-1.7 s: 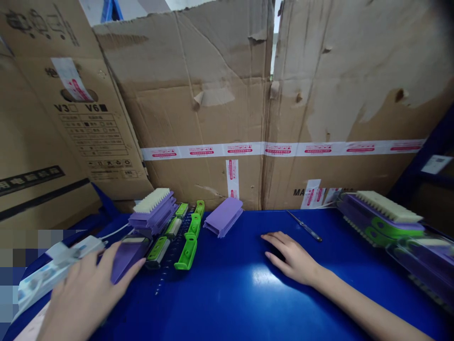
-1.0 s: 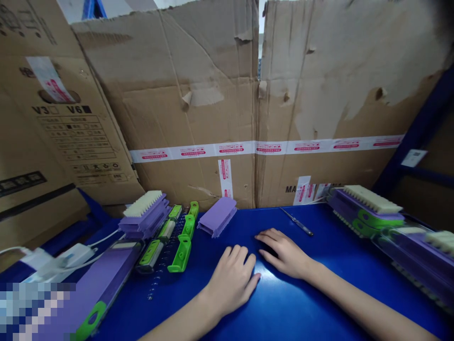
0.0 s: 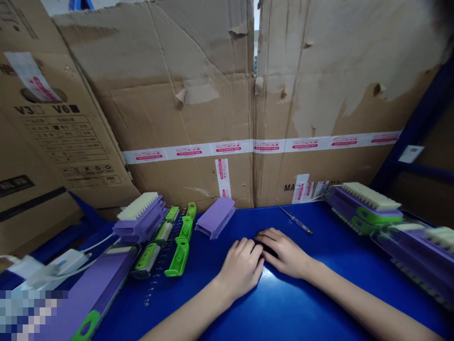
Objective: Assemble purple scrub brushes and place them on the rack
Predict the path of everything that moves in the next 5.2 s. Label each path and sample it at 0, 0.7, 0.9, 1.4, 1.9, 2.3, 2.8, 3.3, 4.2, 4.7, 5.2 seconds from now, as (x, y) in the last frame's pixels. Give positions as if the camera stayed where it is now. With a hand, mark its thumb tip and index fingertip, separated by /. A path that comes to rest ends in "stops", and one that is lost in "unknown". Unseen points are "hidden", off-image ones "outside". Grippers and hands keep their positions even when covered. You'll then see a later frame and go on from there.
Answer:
purple brush body with white bristles: (216, 218) (216, 218) (216, 214) (248, 229) (247, 234) (243, 231) (246, 237) (252, 239) (263, 220) (259, 223) (257, 220)
green U-shaped end cap: (177, 258) (177, 258) (177, 258) (177, 258) (177, 258) (177, 258) (177, 258) (177, 258) (177, 258) (223, 243) (228, 243)
left hand: (260, 259)/(260, 255) (232, 227)/(227, 222) (221, 225)/(216, 212) (243, 240)/(239, 225) (237, 230)/(230, 220) (225, 221)/(226, 226) (231, 228)/(236, 232) (241, 242)/(246, 236) (205, 247)/(198, 241) (232, 253)/(237, 246) (236, 245)/(225, 243)
right hand: (262, 251)/(252, 241) (261, 251)/(252, 241) (262, 251)/(252, 242) (265, 242)/(263, 215) (262, 249)/(262, 216) (265, 242)/(257, 222) (265, 243)/(257, 229) (267, 273)/(253, 244) (271, 235)/(269, 230) (273, 235)/(265, 213) (259, 229)/(259, 207)

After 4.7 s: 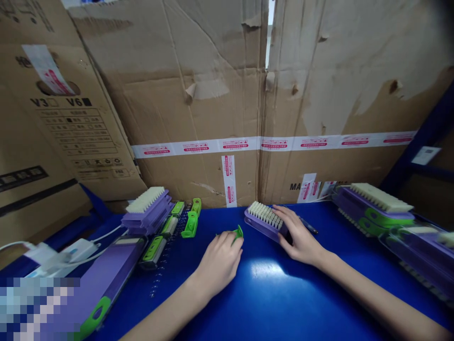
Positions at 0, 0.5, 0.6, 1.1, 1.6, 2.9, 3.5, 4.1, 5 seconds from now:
purple brush body with white bristles: (265, 221) (262, 218) (262, 218) (263, 219) (262, 223) (258, 228) (258, 234) stops
green U-shaped end cap: (228, 239) (233, 239) (232, 239) (229, 223) (235, 224) (232, 230) (231, 240) stops
left hand: (237, 249)/(242, 242) (241, 241)/(230, 239) (241, 245)/(230, 239) (219, 229)/(227, 218) (228, 231)/(236, 218) (237, 238)/(237, 215) (236, 247)/(239, 222) (239, 250)/(243, 224) (244, 250)/(243, 221)
right hand: (279, 233)/(271, 211) (264, 226)/(264, 205) (264, 227)/(265, 205) (266, 227)/(272, 205) (265, 232)/(269, 206) (269, 237)/(264, 214) (270, 243)/(261, 222) stops

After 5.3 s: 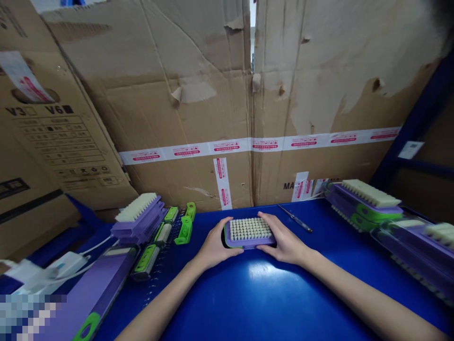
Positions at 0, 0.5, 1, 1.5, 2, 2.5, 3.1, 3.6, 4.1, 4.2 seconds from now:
purple brush body with white bristles: (250, 233) (249, 233) (249, 233) (249, 234) (249, 234) (249, 234) (237, 219) (239, 219) stops
green U-shaped end cap: (226, 240) (225, 240) (226, 241) (226, 242) (227, 242) (226, 242) (222, 230) (225, 229) stops
left hand: (241, 251)/(233, 218) (241, 251)/(234, 218) (241, 253)/(235, 219) (241, 254)/(236, 220) (242, 254)/(236, 219) (244, 257)/(237, 223) (230, 231)/(219, 211) (227, 231)/(224, 215) stops
right hand: (261, 246)/(258, 214) (260, 245)/(257, 213) (261, 246)/(257, 214) (261, 246)/(256, 214) (261, 246)/(256, 214) (260, 247)/(256, 214) (261, 242)/(252, 218) (261, 241)/(251, 221) (261, 238)/(255, 214) (261, 237)/(256, 214)

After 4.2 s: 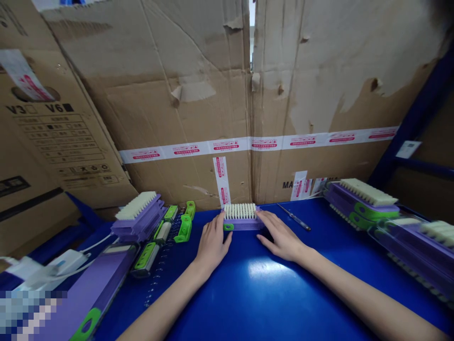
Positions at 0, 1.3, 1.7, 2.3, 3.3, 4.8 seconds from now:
green U-shaped end cap: (228, 227) (229, 227) (235, 229) (236, 229) stops
left hand: (228, 231)/(226, 212) (228, 232)/(226, 217) (233, 236)/(233, 221) stops
right hand: (260, 235)/(255, 212) (260, 234)/(257, 214) (260, 232)/(258, 208) (260, 233)/(257, 208) (260, 232)/(257, 209) (266, 226)/(264, 204)

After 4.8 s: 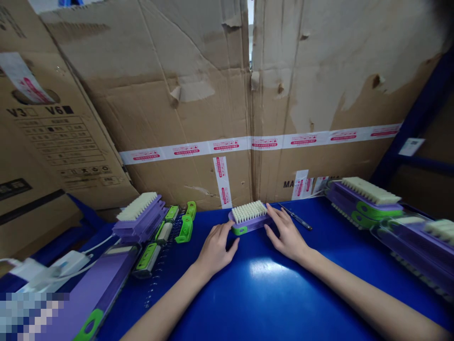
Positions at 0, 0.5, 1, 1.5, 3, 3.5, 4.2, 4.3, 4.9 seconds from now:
purple brush body with white bristles: (249, 217) (249, 217) (249, 216) (249, 217) (244, 215) (243, 212) stops
green U-shaped end cap: (240, 230) (240, 230) (240, 229) (239, 230) hidden hidden (228, 221) (229, 221) (232, 223)
clear holder with white roller: (147, 260) (147, 260) (147, 260) (144, 258) (236, 238) (235, 232) stops
small flat green plate: (146, 256) (146, 256) (146, 256) hidden (238, 234) (237, 228) (235, 227) (235, 227) (248, 243)
left hand: (235, 238)/(236, 223) (236, 240)/(237, 222) (235, 240)/(237, 222) (156, 249)/(153, 257) (234, 240)/(235, 241) (234, 234)/(236, 229) (236, 232)/(237, 228) (237, 229)/(237, 229) (249, 245)/(245, 245)
right hand: (267, 226)/(265, 204) (268, 228)/(263, 207) (266, 227)/(261, 207) (266, 228)/(261, 207) (268, 227)/(259, 210) (263, 235)/(251, 221) (261, 235)/(254, 216) (261, 235)/(254, 216) (259, 249)/(245, 239)

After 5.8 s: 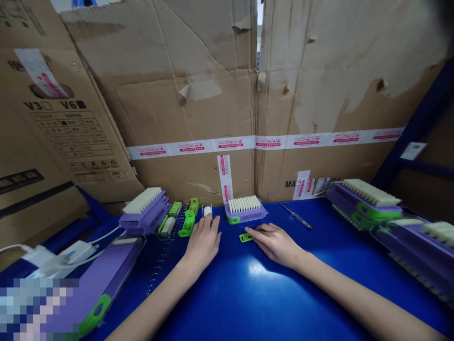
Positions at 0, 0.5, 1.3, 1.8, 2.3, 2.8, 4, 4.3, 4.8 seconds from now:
metal coil spring: (158, 267) (169, 242) (239, 241) (254, 257) (256, 225) (267, 204) (269, 218) (265, 224) (256, 226)
left hand: (216, 230)/(219, 218) (158, 260)/(164, 245) (225, 255)/(236, 242) (244, 258)/(252, 246) (245, 239)/(243, 224) (252, 237)/(252, 232) (249, 221)/(248, 229) (247, 226)/(248, 230) (243, 232)/(243, 227)
right hand: (257, 239)/(245, 229) (257, 237)/(249, 222) (255, 250)/(246, 228) (255, 246)/(244, 229) (261, 230)/(255, 210) (259, 215)/(261, 200) (254, 224)/(256, 206) (254, 228)/(253, 208) (251, 232)/(247, 209)

